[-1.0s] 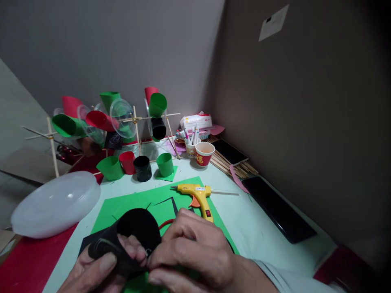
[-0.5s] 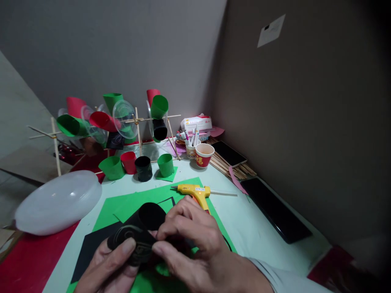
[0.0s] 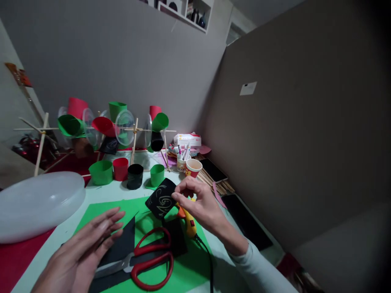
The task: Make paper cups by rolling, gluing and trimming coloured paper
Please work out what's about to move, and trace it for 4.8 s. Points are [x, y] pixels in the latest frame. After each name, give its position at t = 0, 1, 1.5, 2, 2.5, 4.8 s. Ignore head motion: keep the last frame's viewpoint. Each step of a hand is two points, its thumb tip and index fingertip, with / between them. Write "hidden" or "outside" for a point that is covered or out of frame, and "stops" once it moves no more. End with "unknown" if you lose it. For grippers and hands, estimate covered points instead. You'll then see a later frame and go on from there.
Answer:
black patterned paper tube: [162, 199] [144, 217] [145, 231] [148, 213] [148, 214] [149, 208]
left hand: [107, 220]/[109, 211] [119, 217]/[117, 207] [134, 220]/[136, 205] [140, 213]/[137, 199] [141, 220]/[137, 201] [140, 220]/[127, 209]
right hand: [172, 193]/[177, 200] [163, 204]/[161, 190] [157, 232]/[142, 212] [153, 222]/[155, 190] [153, 224]/[157, 189] [161, 203]/[158, 208]

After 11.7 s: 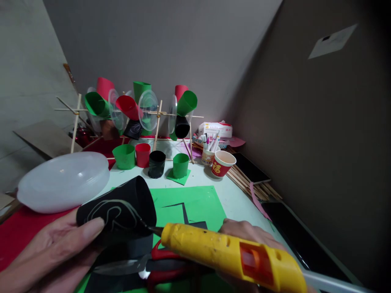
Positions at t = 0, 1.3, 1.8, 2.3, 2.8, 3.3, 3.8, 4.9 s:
black patterned paper tube: hidden [129, 222] [135, 226] [141, 230] [138, 234] [136, 235] [136, 233] [126, 225]
yellow hot glue gun: [231, 256] [244, 207] [244, 222] [244, 238] [244, 252] [239, 252] [245, 276] hidden
right hand: [213, 257]/[209, 254] [250, 221]/[230, 259] unknown

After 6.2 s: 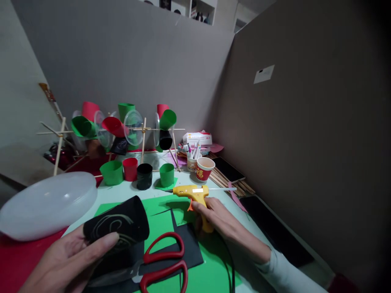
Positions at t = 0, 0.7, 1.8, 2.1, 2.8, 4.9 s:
black patterned paper tube: hidden [126, 238] [160, 216] [155, 216] [144, 223] [166, 203]
yellow hot glue gun: [195, 195] [192, 206] stops
right hand: [190, 199]/[201, 217] [155, 243]/[160, 227] [177, 217]/[180, 194] [168, 231]/[156, 219] [159, 226]/[159, 194] [162, 214]/[172, 176]

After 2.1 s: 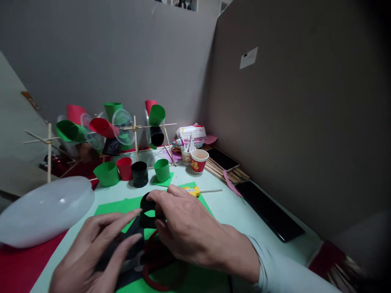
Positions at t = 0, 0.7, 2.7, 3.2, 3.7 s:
black patterned paper tube: [150, 209] [140, 217] [161, 196] [140, 224] [139, 222]
left hand: [134, 234]/[139, 213] [137, 230]/[141, 229] unknown
right hand: [163, 221]/[150, 212] [155, 218]/[153, 188] [157, 207]/[166, 171] [140, 243]/[143, 190] [142, 239]/[152, 186]

